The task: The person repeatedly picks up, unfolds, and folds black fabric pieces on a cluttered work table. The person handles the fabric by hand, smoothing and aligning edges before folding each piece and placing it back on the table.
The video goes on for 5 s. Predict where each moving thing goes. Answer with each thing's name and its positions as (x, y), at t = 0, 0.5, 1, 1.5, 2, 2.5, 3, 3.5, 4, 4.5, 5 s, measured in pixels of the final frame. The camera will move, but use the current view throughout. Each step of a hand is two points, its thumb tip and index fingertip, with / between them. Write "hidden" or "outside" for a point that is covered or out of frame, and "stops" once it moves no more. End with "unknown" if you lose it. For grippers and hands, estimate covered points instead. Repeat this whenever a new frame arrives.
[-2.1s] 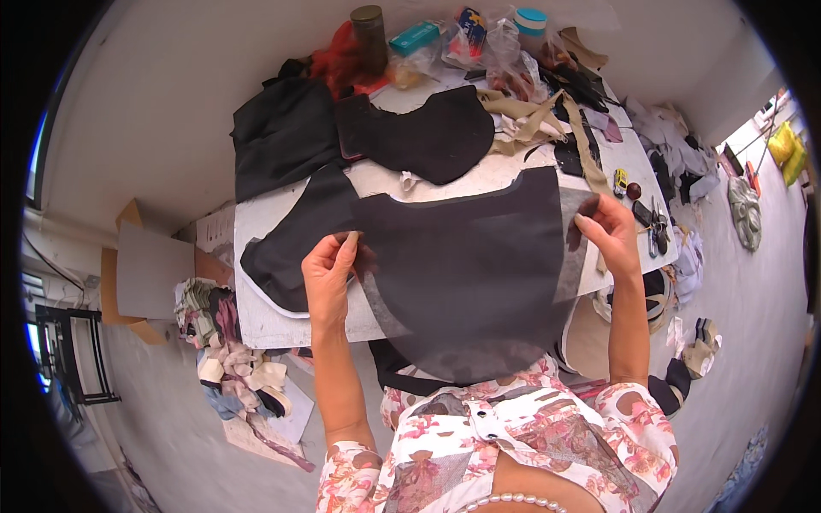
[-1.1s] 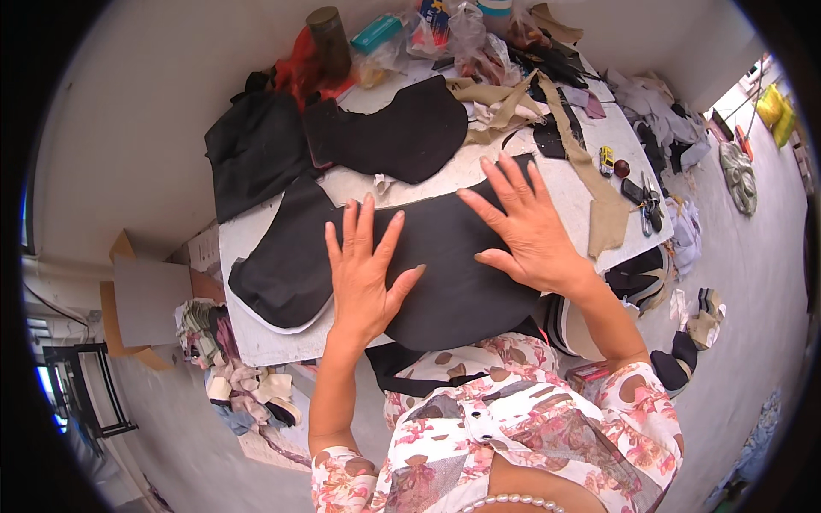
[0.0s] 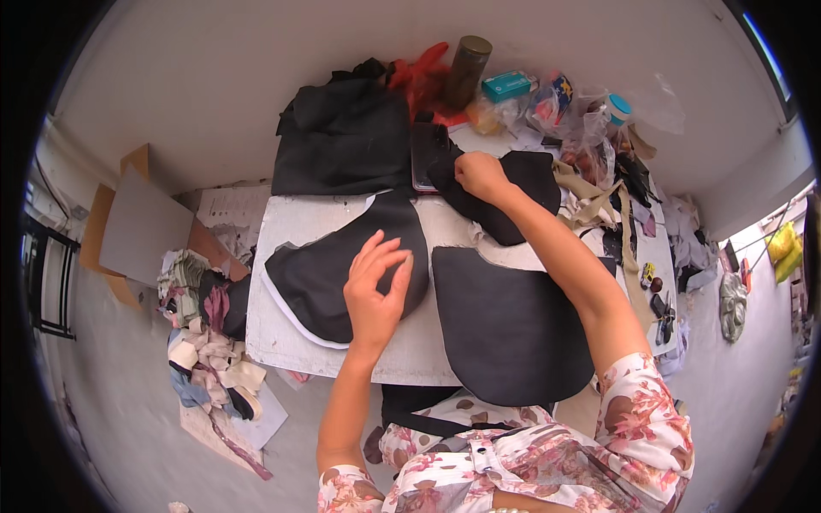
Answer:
curved black fabric piece: (494, 203) (503, 202) (513, 198) (567, 183) (588, 354) (530, 338) stops
sheer black mesh piece: (327, 280) (327, 280) (327, 280) (327, 280) (327, 280) (327, 280) (327, 280) (327, 280) (327, 280) (363, 264) (364, 260)
left hand: (408, 263)/(405, 254) (467, 170)/(463, 185) (478, 142)/(472, 134) (412, 107)/(424, 113) (376, 283)/(401, 246) (438, 258)/(432, 273) (438, 258)/(420, 269) (504, 331)/(510, 280) (478, 331)/(470, 289) (268, 320)/(275, 313) (316, 288)/(297, 270)
right hand: (460, 177)/(462, 178) (484, 171)/(481, 167) (537, 179)/(533, 164) (650, 174)/(640, 162) (683, 279)/(666, 270) (607, 274)/(605, 280) (595, 269)/(605, 266) (547, 327)/(559, 277) (543, 293)/(550, 268) (319, 284)/(325, 278) (352, 225)/(353, 225)

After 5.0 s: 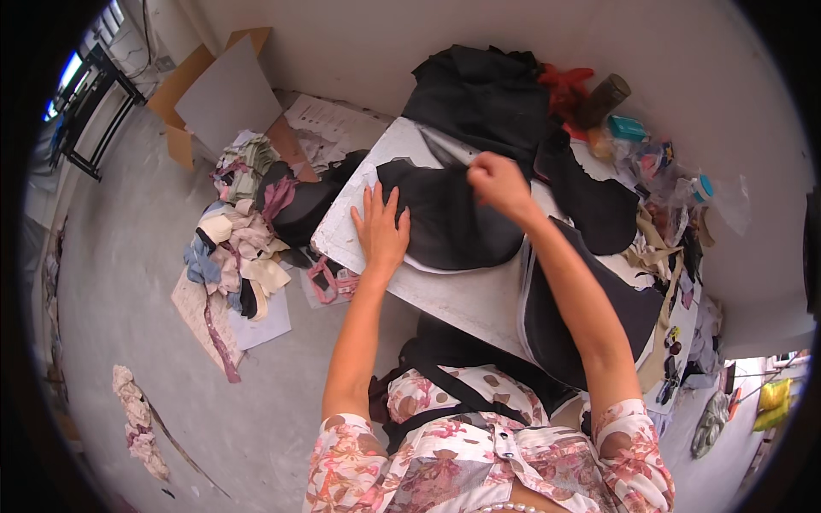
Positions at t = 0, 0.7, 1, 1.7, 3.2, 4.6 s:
sheer black mesh piece: (468, 205) (618, 168) (599, 238) (593, 376) (577, 318) (577, 318)
left hand: (405, 213)/(395, 190) (554, 146)/(572, 180) (614, 177)/(607, 175) (513, 278)/(498, 274) (568, 284)/(580, 245) (554, 173)/(545, 183)
right hand: (475, 171)/(472, 172) (638, 212)/(645, 202) (603, 246)/(637, 202) (668, 395)/(685, 384) (615, 332)/(640, 290) (586, 171)/(583, 172)

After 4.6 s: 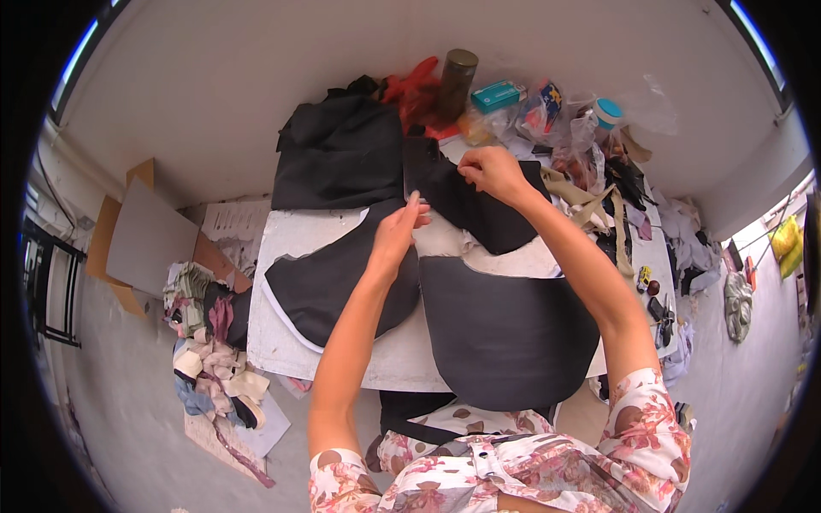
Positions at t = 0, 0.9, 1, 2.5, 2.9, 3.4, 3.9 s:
curved black fabric piece: (477, 205) (508, 200) (513, 197) (510, 337) (515, 343) stops
sheer black mesh piece: (331, 282) (331, 282) (331, 282) (331, 282) (331, 282) (331, 282) (358, 276)
left hand: (422, 199)/(426, 207) (406, 143)/(405, 155) (392, 140)/(401, 145) (426, 265)/(416, 270) (488, 345)/(494, 291) (479, 341)/(470, 294) (263, 331)/(268, 324)
right hand: (463, 172)/(462, 173) (583, 192)/(583, 181) (596, 189)/(595, 181) (585, 274)/(596, 274) (528, 357)/(532, 301) (538, 313)/(542, 280) (323, 291)/(328, 285)

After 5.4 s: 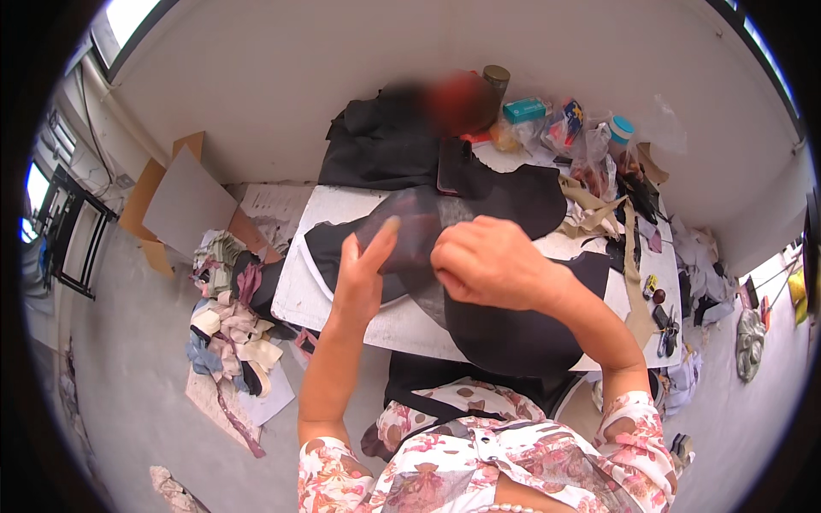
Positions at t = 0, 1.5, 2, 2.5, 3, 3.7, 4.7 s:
sheer black mesh piece: (413, 244) (514, 312) stops
curved black fabric piece: (507, 192) (507, 192) (507, 192) (507, 192) (515, 208) (512, 201) (513, 197)
left hand: (380, 223)/(406, 215) (449, 254)/(439, 259) (451, 254)/(433, 237) (498, 312)/(502, 263) (443, 263)/(439, 240) (427, 213)/(426, 207) (489, 158)/(483, 160)
right hand: (441, 271)/(450, 264) (588, 292)/(598, 267) (590, 286)/(616, 250) (535, 320)/(543, 273) (466, 192)/(478, 185) (467, 189)/(474, 184) (499, 159)/(490, 148)

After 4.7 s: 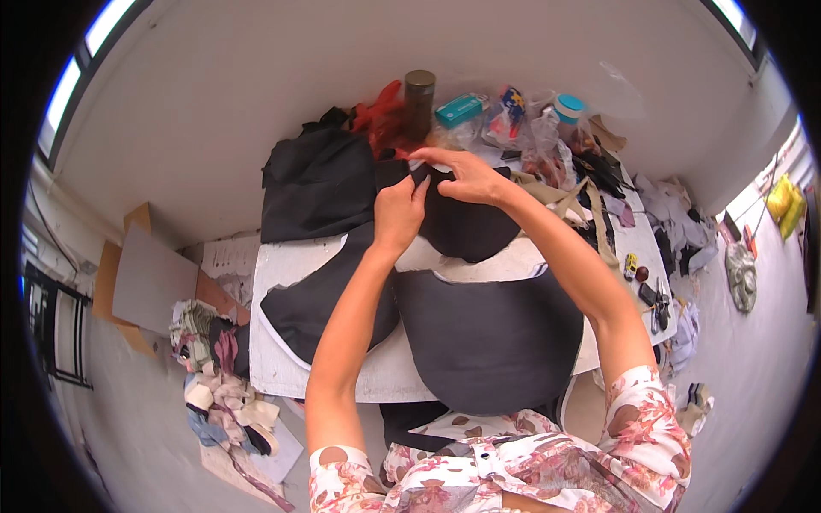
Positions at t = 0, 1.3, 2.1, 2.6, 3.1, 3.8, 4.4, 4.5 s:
curved black fabric piece: (462, 218) (512, 350) (493, 345) (483, 344) stops
sheer black mesh piece: (318, 301) (318, 301) (318, 301) (318, 301) (318, 301) (348, 298) (371, 214) (397, 205)
left hand: (427, 180)/(421, 183) (352, 304)/(370, 280) (402, 285)/(389, 292) (474, 346)/(469, 294) (390, 346)/(383, 328) (273, 326)/(265, 317) (300, 325)/(284, 309) (298, 325)/(282, 309)
right hand: (437, 181)/(425, 170) (628, 265)/(607, 263) (561, 276)/(576, 274) (521, 333)/(523, 282) (397, 311)/(396, 305) (314, 312)/(316, 310) (379, 173)/(374, 173) (407, 149)/(398, 149)

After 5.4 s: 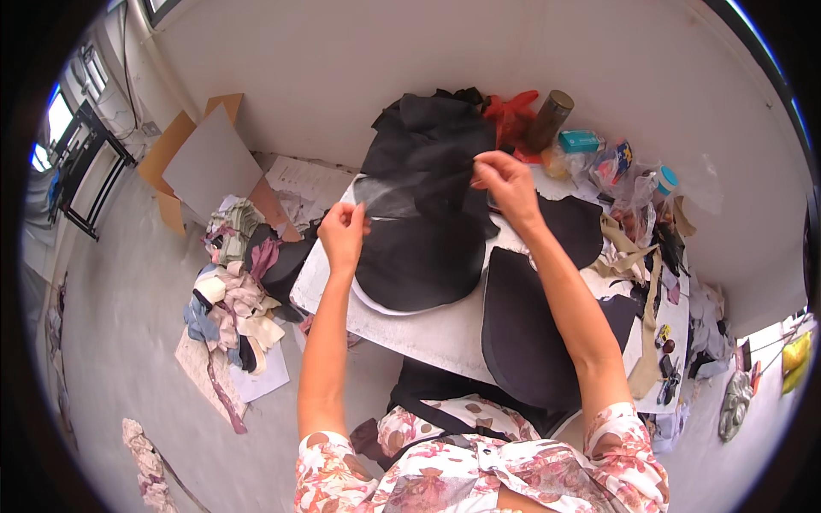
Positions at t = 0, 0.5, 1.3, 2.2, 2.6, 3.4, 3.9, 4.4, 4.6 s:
sheer black mesh piece: (423, 199) (564, 156) (510, 186) (499, 259) (566, 382) (544, 342) (541, 343) (552, 344) (552, 344)
left hand: (362, 204)/(360, 216) (338, 252)/(331, 255) (465, 150)/(496, 160) (440, 165)/(449, 149) (463, 314)/(446, 304) (491, 266)/(474, 270) (487, 265)/(473, 263) (529, 338)/(544, 294) (530, 342)/(545, 297)
right hand: (476, 166)/(470, 164) (618, 144)/(611, 132) (512, 224)/(513, 211) (582, 293)/(583, 279) (667, 384)/(668, 373) (619, 315)/(624, 317) (619, 313)/(632, 304) (566, 354)/(583, 309) (570, 355)/(584, 312)

